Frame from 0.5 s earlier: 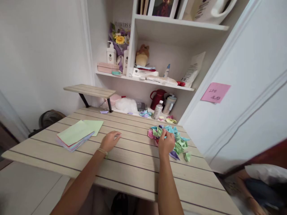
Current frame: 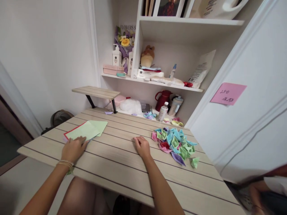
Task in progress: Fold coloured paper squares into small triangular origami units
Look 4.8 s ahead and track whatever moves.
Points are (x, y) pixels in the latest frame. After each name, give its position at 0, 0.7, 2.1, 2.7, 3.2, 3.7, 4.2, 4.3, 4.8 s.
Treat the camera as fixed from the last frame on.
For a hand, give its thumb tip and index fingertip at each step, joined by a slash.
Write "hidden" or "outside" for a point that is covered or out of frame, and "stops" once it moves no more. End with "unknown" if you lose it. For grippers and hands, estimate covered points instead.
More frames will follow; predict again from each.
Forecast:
light green paper sheet: (82, 131) (138, 131) (135, 128) (136, 131) (137, 129) (136, 131) (137, 132) (137, 133) (137, 137)
left hand: (87, 142)/(86, 139) (133, 136)/(134, 129) (135, 135)/(134, 130) (135, 134)/(136, 133) (136, 135)/(136, 134) (136, 135)/(136, 133) (137, 139)/(137, 136) (137, 138)/(137, 136) (136, 136)/(138, 133)
right hand: (136, 139)/(133, 140) (141, 139)/(141, 135) (143, 136)/(144, 133) (141, 137)/(142, 133) (141, 135)/(141, 134) (142, 135)/(142, 135) (141, 135)/(140, 136) (141, 135)/(140, 136) (139, 138)/(140, 138)

